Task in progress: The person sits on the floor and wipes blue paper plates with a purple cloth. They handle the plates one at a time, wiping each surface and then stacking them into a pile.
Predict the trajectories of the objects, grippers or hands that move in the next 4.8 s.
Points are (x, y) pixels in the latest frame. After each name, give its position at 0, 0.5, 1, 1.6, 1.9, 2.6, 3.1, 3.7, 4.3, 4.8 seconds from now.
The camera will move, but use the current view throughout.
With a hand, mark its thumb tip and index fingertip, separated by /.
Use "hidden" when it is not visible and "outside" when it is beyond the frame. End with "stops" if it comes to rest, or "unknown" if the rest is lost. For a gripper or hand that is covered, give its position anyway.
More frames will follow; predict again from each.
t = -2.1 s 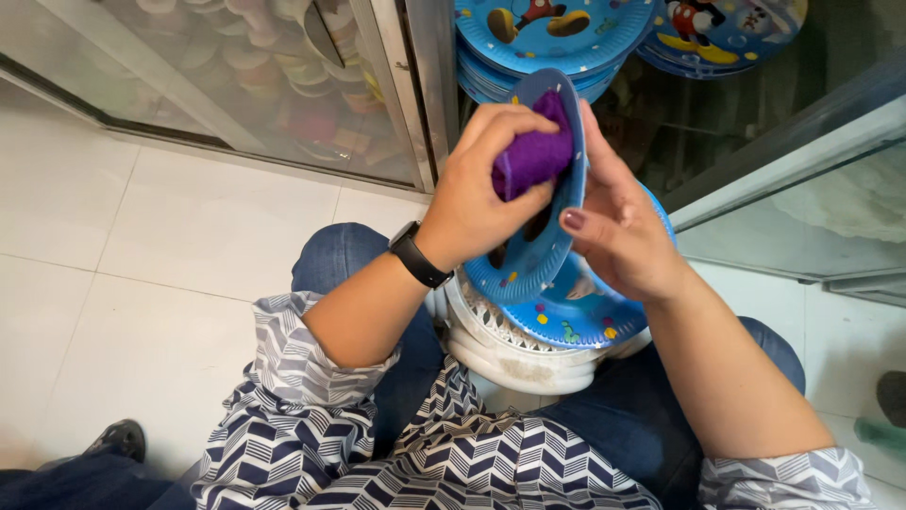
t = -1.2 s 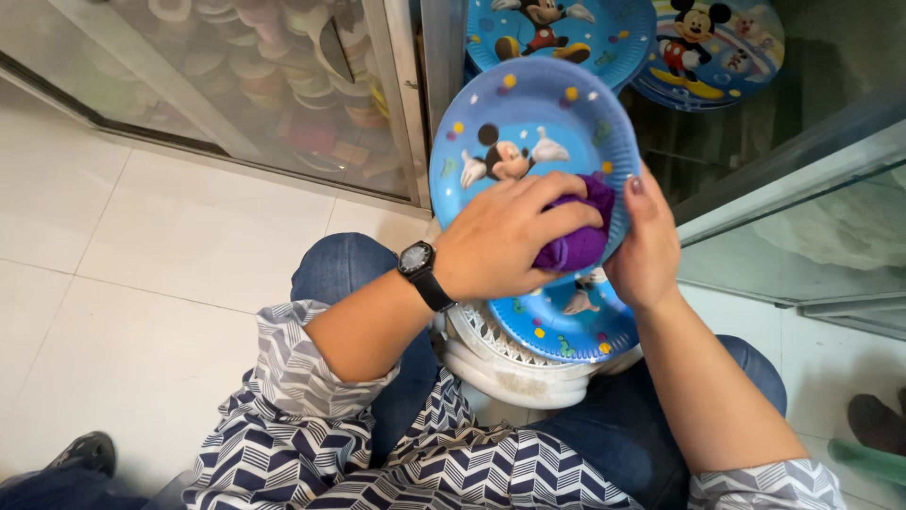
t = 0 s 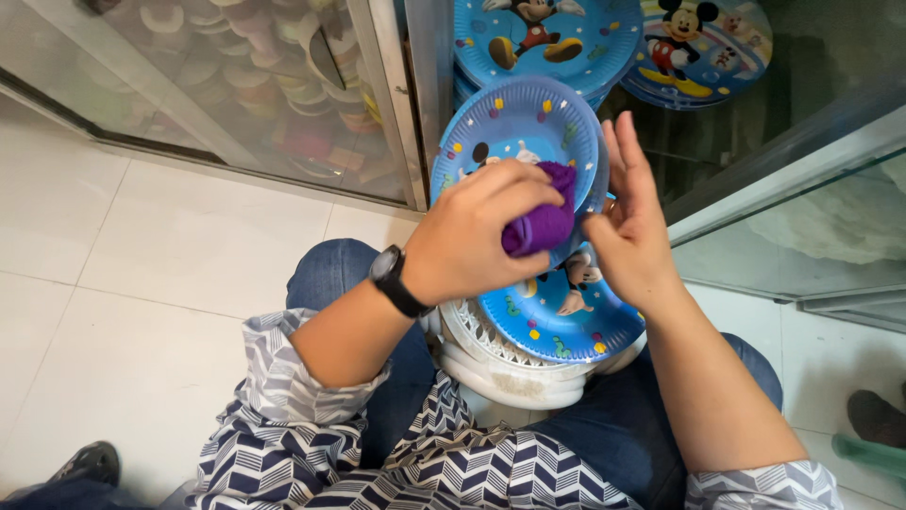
purple cloth: (544, 215) (603, 90) (530, 39) (594, 237) (588, 199) (387, 104) (414, 102) (430, 111) (454, 126) (456, 128)
blue Mickey paper plate: (515, 177) (578, 12) (544, 20) (544, 20) (544, 20) hidden hidden hidden hidden hidden
blue Mickey paper plate: hidden (613, 298) (620, 182) (605, 127) (542, 193) (548, 22) stops
blue Mickey paper plate: (563, 293) (563, 293) (563, 293) (563, 293) (563, 293) (563, 293) (563, 293) (563, 293) (563, 293) (572, 243)
left hand: (549, 257)/(560, 209) (607, 110)/(614, 119) (542, 61)/(545, 16) (572, 263)/(602, 229) (578, 236)/(608, 198) (409, 109)/(399, 74) (430, 90)/(423, 61) (443, 94)/(433, 75) (470, 111)/(464, 92) (472, 110)/(466, 92)
right hand: (579, 215)/(628, 129) (652, 245)/(618, 189) (699, 177)/(707, 157) (723, 155)/(704, 121) (633, 176)/(614, 146) (627, 49)/(682, 17) (600, 120)/(643, 68) (602, 222)/(617, 167) (608, 221)/(599, 198) (615, 211)/(622, 192)

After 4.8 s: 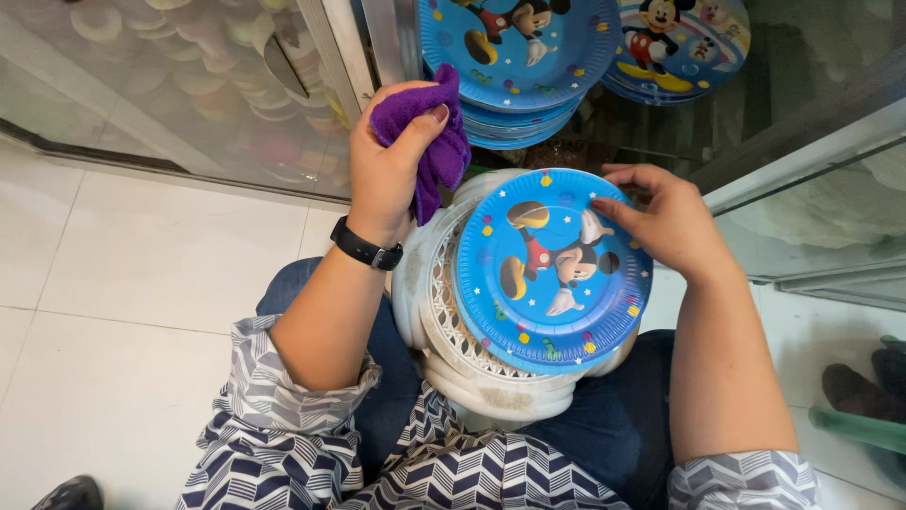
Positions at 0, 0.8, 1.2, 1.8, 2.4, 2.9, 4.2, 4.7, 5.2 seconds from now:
purple cloth: (428, 139) (469, 176) (477, 213) (423, 139) (554, 259) (584, 287) (491, 147) (483, 147) (459, 147)
blue Mickey paper plate: (555, 268) (576, 253) (589, 279) (608, 135) (574, 161) (550, 190) (525, 63) stops
blue Mickey paper plate: hidden (569, 322) (569, 322) (569, 322) (569, 322) (569, 322) (569, 322) (569, 322) (558, 275)
left hand: (444, 119)/(436, 99) (512, 203)/(494, 157) (516, 233)/(515, 206) (439, 120)/(422, 109) (555, 293)/(563, 256) (576, 352)/(598, 296) (482, 175)/(517, 74) (478, 172)/(502, 77) (473, 156)/(470, 116)
right hand: (597, 213)/(604, 192) (617, 183)/(621, 164) (631, 197)/(634, 166) (698, 161)/(662, 135) (672, 190)/(626, 174) (659, 177)/(627, 154) (612, 196)/(622, 147) (581, 221)/(597, 160) (591, 243)/(593, 201)

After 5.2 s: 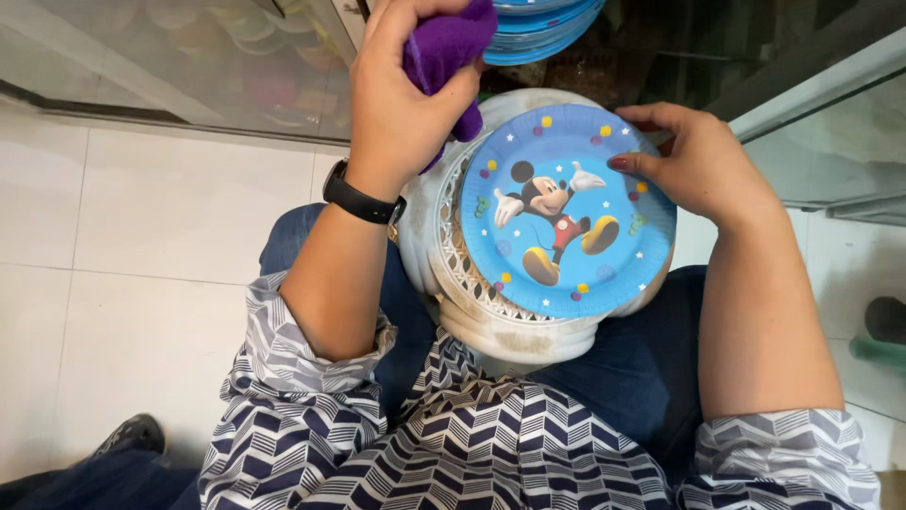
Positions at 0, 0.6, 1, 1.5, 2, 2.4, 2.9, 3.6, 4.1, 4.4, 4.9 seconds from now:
purple cloth: (449, 60) (449, 66) (458, 69) (562, 120) (541, 169) (548, 239) (427, 254) stops
blue Mickey paper plate: (568, 211) (570, 221) (592, 146) (541, 172) (587, 109) (567, 82) (646, 65) (603, 70) (597, 92) outside outside
left hand: (472, 73)/(464, 20) (475, 78)/(468, 26) (472, 96)/(481, 38) (595, 153)/(589, 117) (547, 193)/(564, 173) (557, 283)/(582, 262) (479, 109)/(457, 107) (494, 79)/outside (464, 65)/(450, 39) (443, 31)/outside (523, 55)/outside
right hand: (615, 174)/(620, 123) (613, 163)/(621, 123) (680, 92)/(698, 78) (655, 170)/(618, 73) (731, 85)/(691, 63) (719, 77)/(693, 49) (788, 46)/(753, 27) (743, 65)/(713, 37) (654, 86)/(653, 79) (647, 120)/(627, 84) (642, 123)/(621, 94)

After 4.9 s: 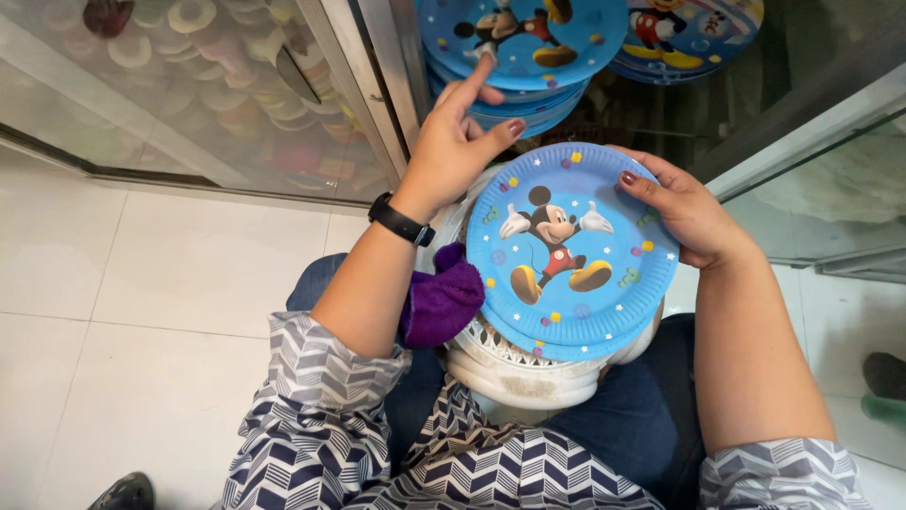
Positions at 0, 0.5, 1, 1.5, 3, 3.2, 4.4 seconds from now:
purple cloth: (440, 297) (442, 301) (409, 277) (418, 291) (519, 304) (521, 295) (521, 295)
blue Mickey paper plate: (572, 244) (610, 163) (618, 115) (603, 126) (632, 127) (625, 130) (511, 15)
left hand: (518, 132)/(491, 64) (464, 341)/(485, 266) (421, 246)/(458, 221) (411, 306)/(427, 267) (542, 326)/(555, 269) (529, 163)/(488, 67) (501, 87)/(475, 35)
right hand: (623, 186)/(604, 162) (704, 139)/(691, 131) (753, 125)/(676, 89) (732, 124)/(657, 90) (769, 128)/(730, 91) (764, 130)/(727, 91) (760, 145)/(774, 98)

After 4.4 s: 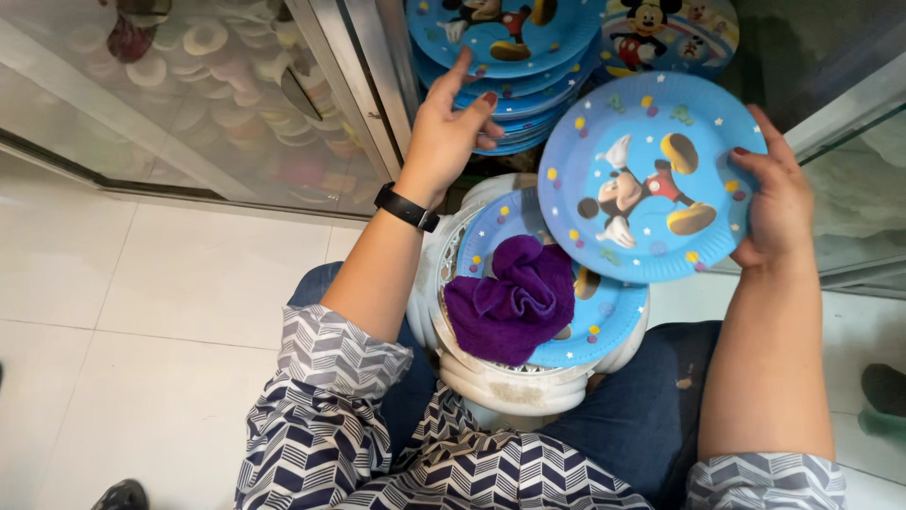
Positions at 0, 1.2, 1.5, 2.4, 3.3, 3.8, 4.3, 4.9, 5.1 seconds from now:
purple cloth: (511, 300) (511, 300) (521, 304) (560, 239) (443, 237) stops
blue Mickey paper plate: (653, 177) (650, 155) (680, 117) (527, 177) (500, 32) (470, 48) stops
left hand: (492, 105)/(468, 57) (515, 138)/(502, 84) (524, 337)/(549, 278) (542, 271)/(575, 228) (440, 230)/(463, 204) (441, 238)/(459, 218) (441, 239)/(457, 221) (435, 242)/(453, 225) (437, 239)/(456, 200)
right hand: (739, 160)/(752, 117) (750, 150)/(713, 122) (790, 137)/(732, 94) (652, 206)/(636, 154) (570, 91)/(584, 61) (580, 507)/(559, 475) outside (617, 445)/(571, 478) (417, 433)/(408, 378)

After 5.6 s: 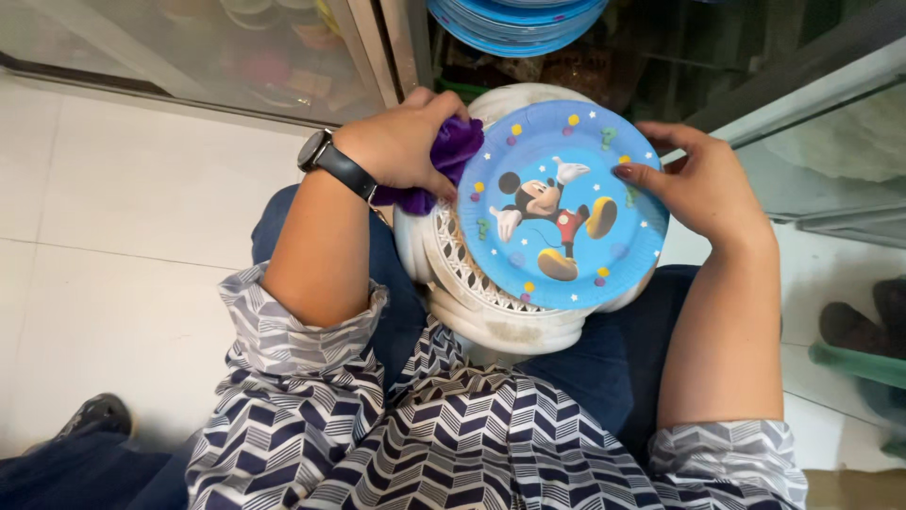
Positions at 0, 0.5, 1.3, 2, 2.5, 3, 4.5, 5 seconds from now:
purple cloth: (439, 163) (438, 88) (555, 280) (411, 209) (414, 229) stops
blue Mickey paper plate: (563, 205) (557, 205) (550, 206) (551, 209) (583, 175) outside outside outside
left hand: (454, 213)/(463, 135) (444, 102)/(453, 48) (544, 283)/(571, 287) (450, 217)/(443, 155) (454, 205)/(440, 182) (514, 97)/(518, 121) (556, 117)/(574, 122) (561, 94)/(569, 35)
right hand: (620, 179)/(631, 138) (629, 182)/(654, 138) (628, 177)/(617, 145) (618, 174)/(626, 136) (681, 138)/(698, 120) (707, 103)/(713, 97) outside outside

